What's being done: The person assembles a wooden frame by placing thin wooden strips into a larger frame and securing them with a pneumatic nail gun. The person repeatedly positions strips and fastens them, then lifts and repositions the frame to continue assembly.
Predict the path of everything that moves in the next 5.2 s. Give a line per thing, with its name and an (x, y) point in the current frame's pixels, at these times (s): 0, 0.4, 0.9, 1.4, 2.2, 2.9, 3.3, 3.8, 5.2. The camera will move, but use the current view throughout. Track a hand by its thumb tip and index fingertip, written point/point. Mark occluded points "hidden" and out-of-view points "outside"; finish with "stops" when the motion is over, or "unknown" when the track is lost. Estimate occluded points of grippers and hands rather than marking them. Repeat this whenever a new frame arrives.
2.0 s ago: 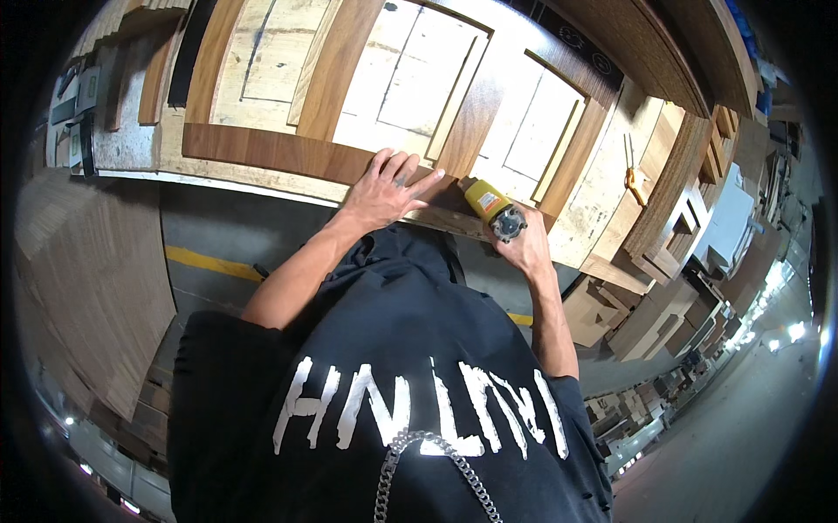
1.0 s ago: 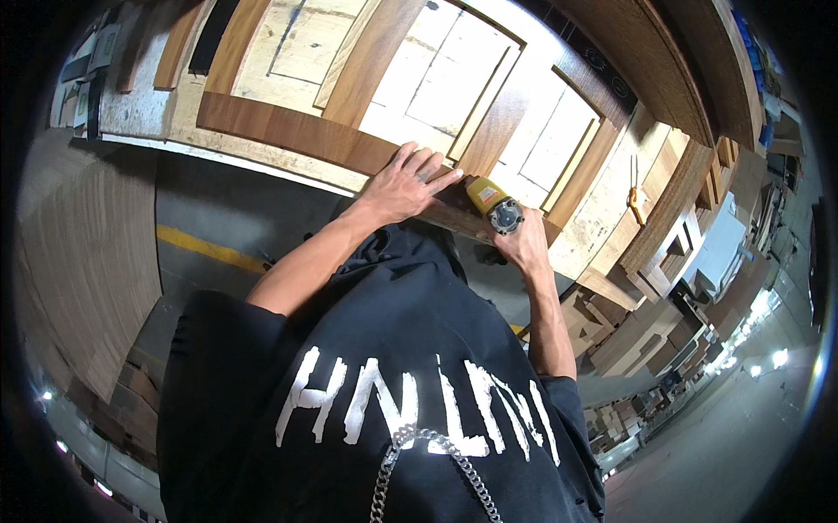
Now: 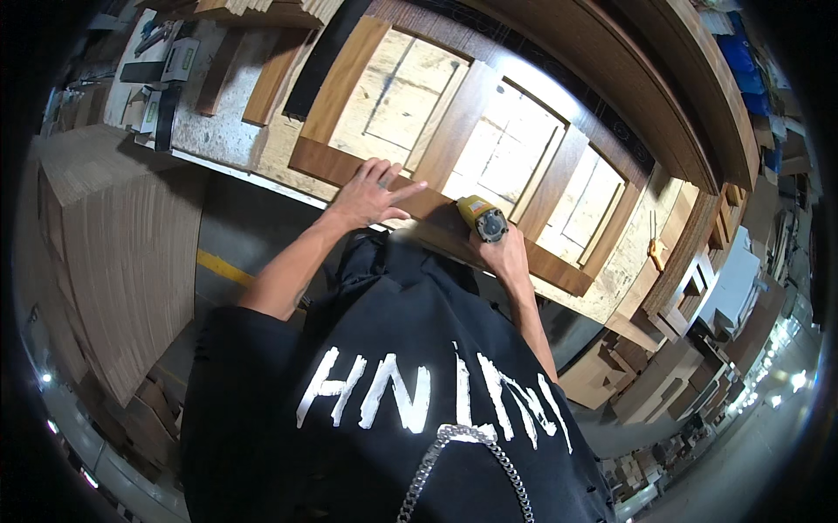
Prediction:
yellow pneumatic nail gun: (482, 217) (468, 208) (462, 221) (459, 217) (451, 206) (410, 230) (364, 162) (352, 164) (353, 165)
left hand: (404, 216)/(425, 183) (406, 217)/(425, 185) (404, 217)/(425, 184) (407, 217)/(426, 185) (404, 203)/(424, 181) (316, 174)/(305, 133) (323, 179)/(316, 138) stops
right hand: (474, 236)/(483, 218) (461, 226)/(470, 212) (459, 242)/(464, 213) (454, 237)/(462, 209) (444, 224)/(454, 208) (400, 248)/(411, 232) (354, 178)/(374, 170) (342, 184)/(358, 167) (348, 181)/(362, 171)

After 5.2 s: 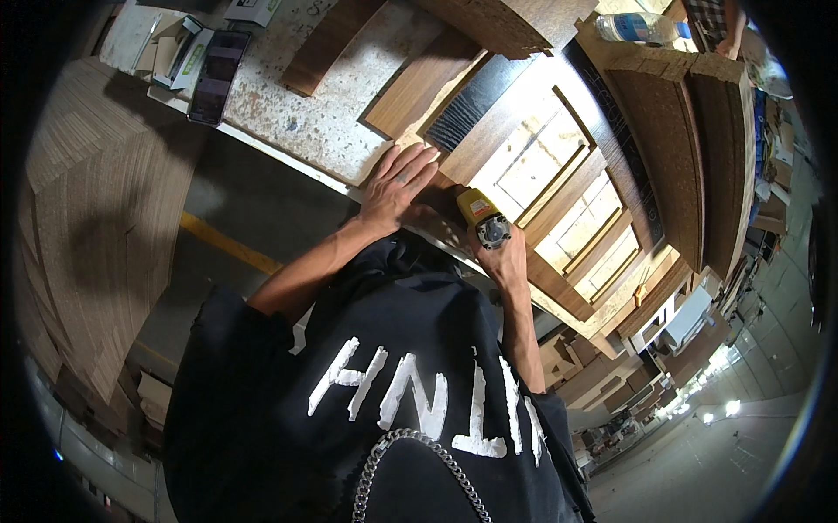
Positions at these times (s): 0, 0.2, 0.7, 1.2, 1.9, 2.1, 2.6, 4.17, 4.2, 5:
yellow pneumatic nail gun: (482, 217) (482, 217) (470, 204) (470, 201) (568, 291) (604, 302) (622, 302) stops
brown wooden frame with three openings: (579, 222) (579, 222) (579, 222) (579, 222) (579, 222) (579, 222) (571, 215) (560, 215) (559, 214) (583, 225)
left hand: (428, 203)/(436, 163) (428, 204)/(436, 163) (437, 208)/(435, 164) (430, 203)/(438, 165) (417, 202)/(430, 157) (426, 196)/(406, 152) (555, 169)/(539, 138) (469, 240)/(477, 234) (468, 241)/(476, 234) (469, 218)/(459, 227)
right hand: (472, 230)/(480, 218) (470, 234)/(480, 216) (460, 225)/(471, 203) (460, 223)/(470, 202) (554, 296)/(555, 287) (591, 300)/(589, 297) (622, 266)/(626, 264) (609, 295)/(604, 286) (604, 291)/(600, 283) (593, 277)/(607, 277)

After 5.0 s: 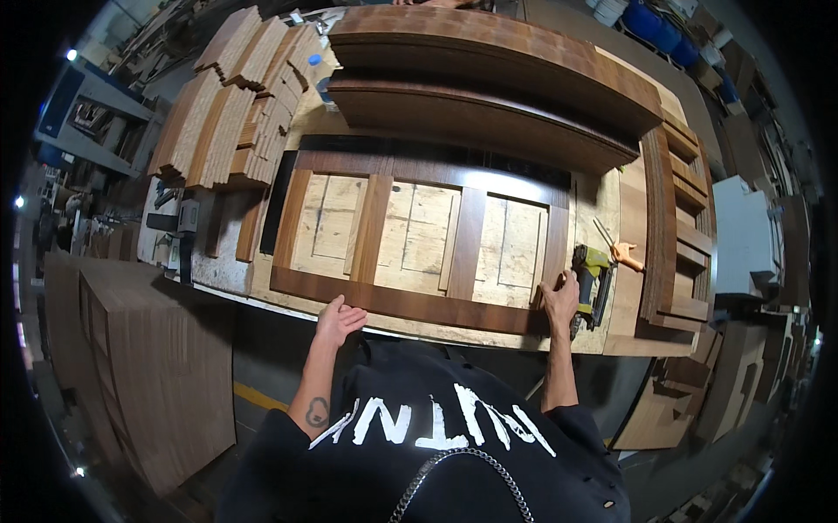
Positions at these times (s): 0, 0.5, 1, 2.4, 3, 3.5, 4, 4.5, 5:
yellow pneumatic nail gun: (591, 278) (591, 278) (591, 278) (597, 207) (591, 222) (591, 220) (589, 220) (579, 216) (590, 310)
brown wooden frame with three openings: (415, 237) (419, 238) (424, 241) (412, 260) stops
left hand: (340, 294)/(348, 307) (380, 268)/(359, 247) (391, 245)/(377, 223) (468, 212)/(437, 199) (473, 212)/(440, 200) (471, 213)/(438, 201) (472, 211)/(439, 199) (473, 209)/(439, 198) (472, 202)/(439, 192)
right hand: (543, 283)/(566, 271) (543, 278)/(567, 271) (550, 284)/(570, 275) (593, 227)/(596, 226) (593, 240)/(593, 235) (593, 239)/(597, 236) (592, 239)/(596, 234) (586, 236)/(587, 231) (586, 332)/(588, 319)

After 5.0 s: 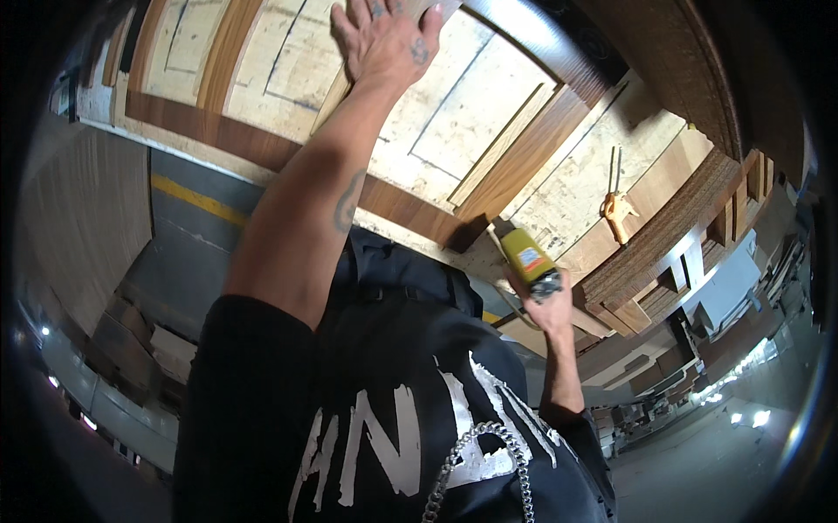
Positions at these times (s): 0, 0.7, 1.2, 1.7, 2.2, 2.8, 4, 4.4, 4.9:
yellow pneumatic nail gun: (528, 259) (502, 267) (499, 264) (486, 259) (391, 217) (377, 212) (397, 203) (508, 63) (508, 34)
left hand: (435, 9)/outside (432, 7)/outside (430, 7)/outside (441, 6)/outside (437, 23)/outside (445, 26)/outside (443, 31)/outside (428, 38)/outside (439, 39)/(424, 1)
right hand: (507, 280)/(521, 259) (494, 283)/(506, 271) (494, 283)/(506, 267) (484, 281)/(493, 261) (391, 243)/(406, 205) (370, 246)/(403, 202) (386, 227)/(403, 202) (480, 80)/(499, 88) (487, 52)/(505, 57)

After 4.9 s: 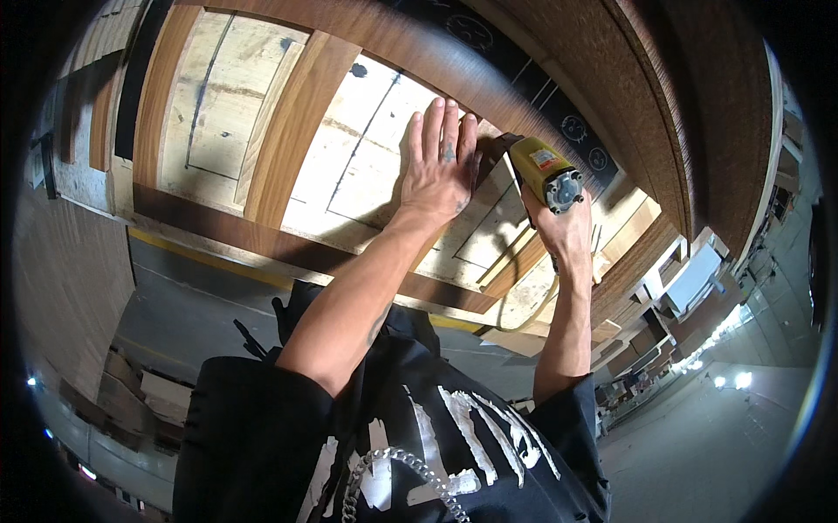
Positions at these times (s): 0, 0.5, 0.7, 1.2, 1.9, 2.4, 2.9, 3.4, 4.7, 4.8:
yellow pneumatic nail gun: (543, 173) (532, 158) (524, 155) (486, 262) (418, 75) (422, 87) (401, 67) (339, 237) (309, 254) (309, 252)
left hand: (479, 157)/(467, 115) (479, 154)/(469, 116) (478, 153)/(464, 110) (360, 116)/(362, 91) (208, 60)/(181, 24) unknown
right hand: (528, 191)/(535, 187) (515, 176)/(524, 166) (512, 177)/(520, 164) (467, 276)/(474, 271) (393, 99)/(417, 85) (393, 110)/(419, 100) (371, 91)/(399, 81) (325, 269)/(341, 238) (312, 294)/(322, 245) (312, 291)/(321, 244)

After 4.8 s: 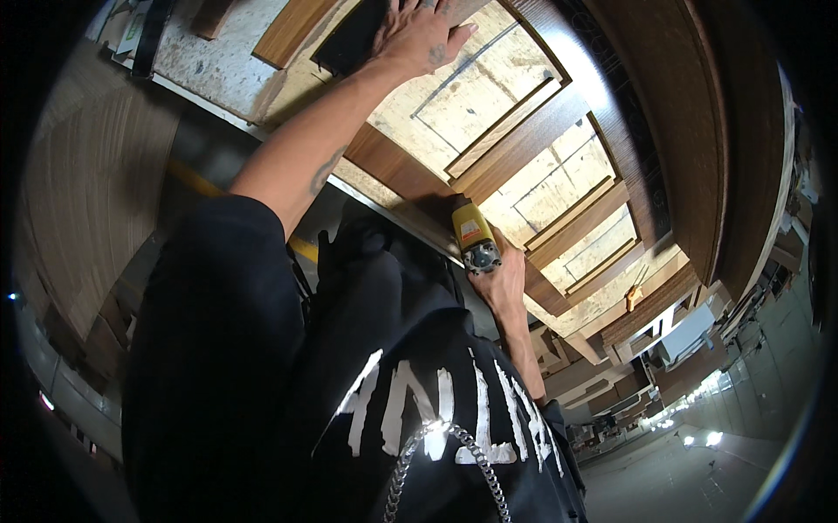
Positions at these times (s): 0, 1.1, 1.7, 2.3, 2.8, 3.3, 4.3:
yellow pneumatic nail gun: (474, 234) (410, 162) (397, 143) (559, 17) (555, 19) (551, 6) (569, 293)
left hand: (462, 26)/outside (329, 109)/(318, 80) (329, 107)/(313, 76) (327, 111)/(319, 83) (327, 112)/(317, 85) (329, 112)/(319, 84) (319, 103)/(309, 75)
right hand: (470, 267)/(486, 230) (405, 209)/(420, 156) (390, 189)/(414, 139) (540, 31)/(557, 28) (537, 29)/(553, 24) (533, 18)/(544, 11) (558, 292)/(563, 288)

